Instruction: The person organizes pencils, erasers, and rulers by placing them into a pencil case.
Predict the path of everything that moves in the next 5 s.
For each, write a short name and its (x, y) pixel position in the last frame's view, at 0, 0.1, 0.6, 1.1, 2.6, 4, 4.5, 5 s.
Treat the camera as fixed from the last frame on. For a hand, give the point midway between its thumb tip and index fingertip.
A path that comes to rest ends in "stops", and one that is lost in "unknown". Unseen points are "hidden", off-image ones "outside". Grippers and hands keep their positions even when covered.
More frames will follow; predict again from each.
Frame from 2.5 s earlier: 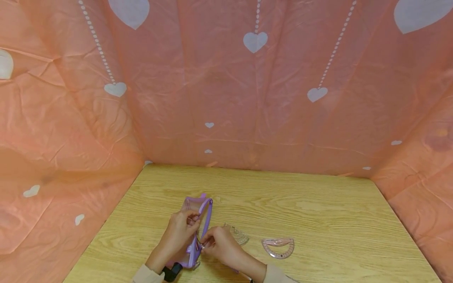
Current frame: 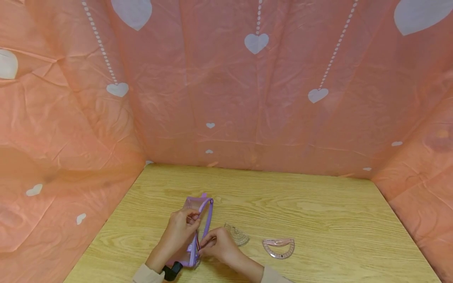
right hand: (196, 250) (198, 249) (205, 244) (212, 248) (228, 259) (229, 268) (231, 267) (233, 261)

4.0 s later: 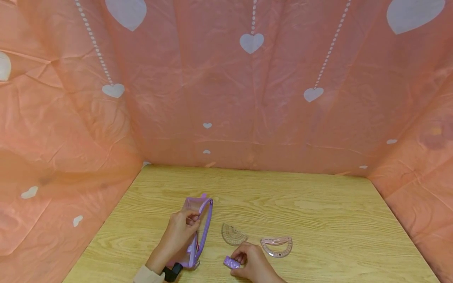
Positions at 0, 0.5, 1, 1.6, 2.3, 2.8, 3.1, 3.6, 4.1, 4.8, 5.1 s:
purple eraser: (232, 263) (232, 263) (234, 258) (231, 247) (221, 237) (218, 231) (216, 229) (213, 229) (210, 230) (208, 229) (207, 228)
right hand: (228, 267) (230, 266) (231, 261) (228, 250) (217, 240) (215, 234) (213, 232) (210, 232) (207, 231) (205, 230) (204, 229)

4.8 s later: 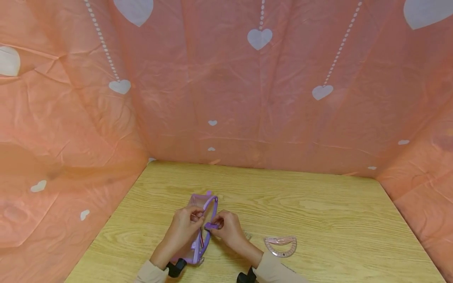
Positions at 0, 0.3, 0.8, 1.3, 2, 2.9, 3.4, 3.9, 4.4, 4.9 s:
right hand: (208, 227) (207, 226) (206, 226) (205, 225) (204, 226) (213, 224) (221, 222) (226, 223) (230, 227) (232, 232)

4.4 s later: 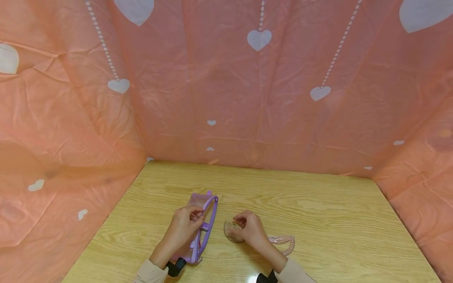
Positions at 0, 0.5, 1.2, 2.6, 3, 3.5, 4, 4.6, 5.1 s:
right hand: (229, 227) (230, 231) (232, 236) (234, 236) (234, 238) (235, 237) (238, 235) (243, 232) (243, 229)

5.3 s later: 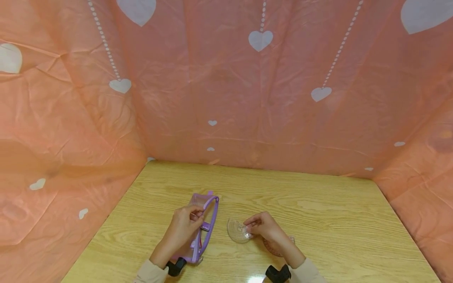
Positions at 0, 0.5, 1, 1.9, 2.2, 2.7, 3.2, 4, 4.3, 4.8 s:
clear protractor: (239, 231) (237, 229) (233, 227) (226, 221) (224, 219) (221, 215) (220, 214) (218, 213) stops
right hand: (243, 228) (242, 225) (239, 223) (231, 217) (229, 215) (227, 213) (226, 212) (222, 211) stops

